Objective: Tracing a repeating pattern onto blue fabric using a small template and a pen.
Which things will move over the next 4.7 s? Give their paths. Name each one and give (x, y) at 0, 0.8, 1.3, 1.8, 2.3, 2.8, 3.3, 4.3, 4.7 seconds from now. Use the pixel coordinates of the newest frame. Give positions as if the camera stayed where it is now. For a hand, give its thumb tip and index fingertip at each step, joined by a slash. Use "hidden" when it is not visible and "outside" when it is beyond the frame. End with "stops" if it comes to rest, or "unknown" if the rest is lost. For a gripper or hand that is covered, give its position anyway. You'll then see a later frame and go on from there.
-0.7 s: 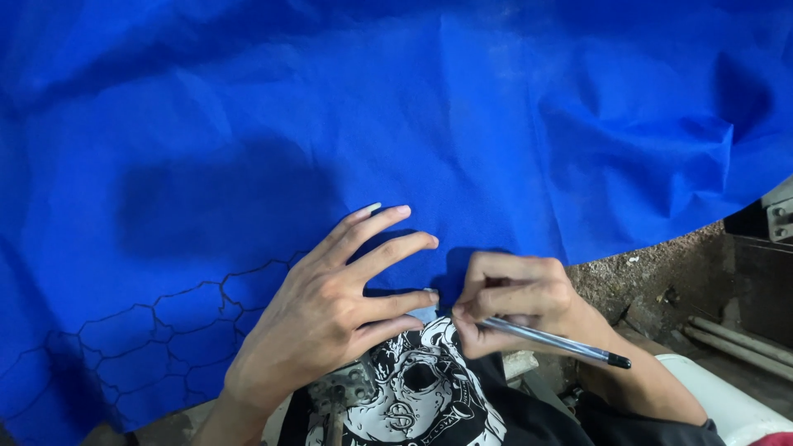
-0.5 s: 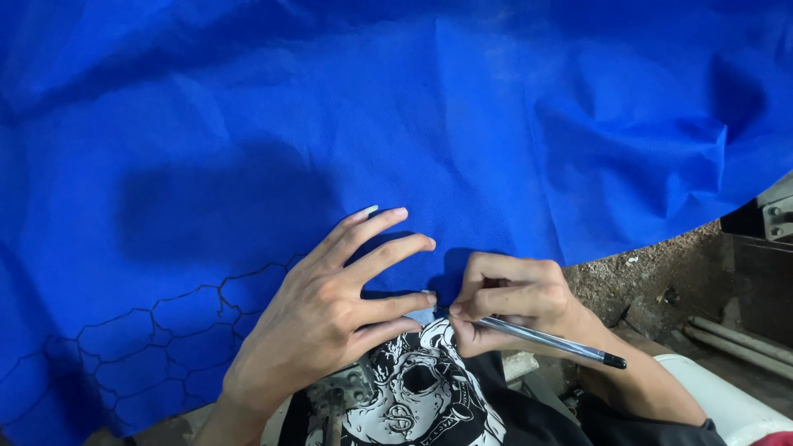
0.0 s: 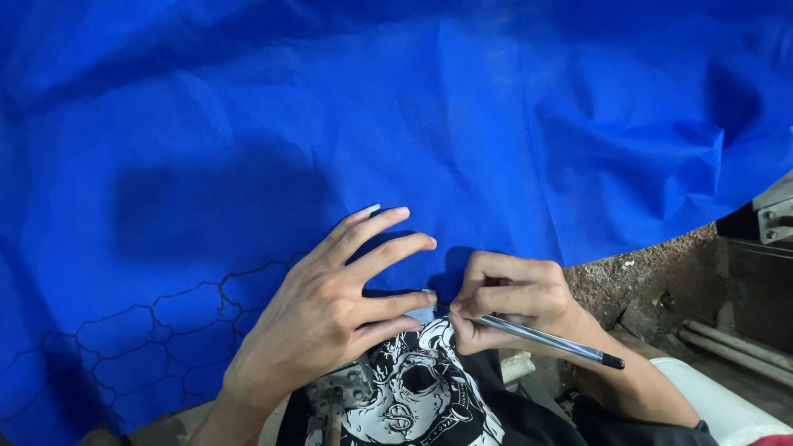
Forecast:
clear ballpoint pen with black end: (537, 337) (514, 316) (499, 321) (540, 304) (542, 299) (515, 311) (514, 320) (512, 323) (520, 324)
small pale gray template: (421, 311) (414, 315) (409, 318) (410, 316) (408, 322) (404, 313) stops
left hand: (426, 322)/(436, 299) (421, 327)/(431, 304) (412, 325)/(420, 297) (414, 329)/(421, 309) (417, 335)/(422, 313) (410, 324)/(413, 310) stops
right hand: (442, 313)/(470, 322) (437, 312)/(440, 292) (426, 319)/(425, 296) (474, 281)/(447, 254) (441, 312)/(464, 301) (428, 298)/(445, 305) (425, 301)/(442, 308) (422, 303)/(442, 312) (426, 302)/(451, 315)

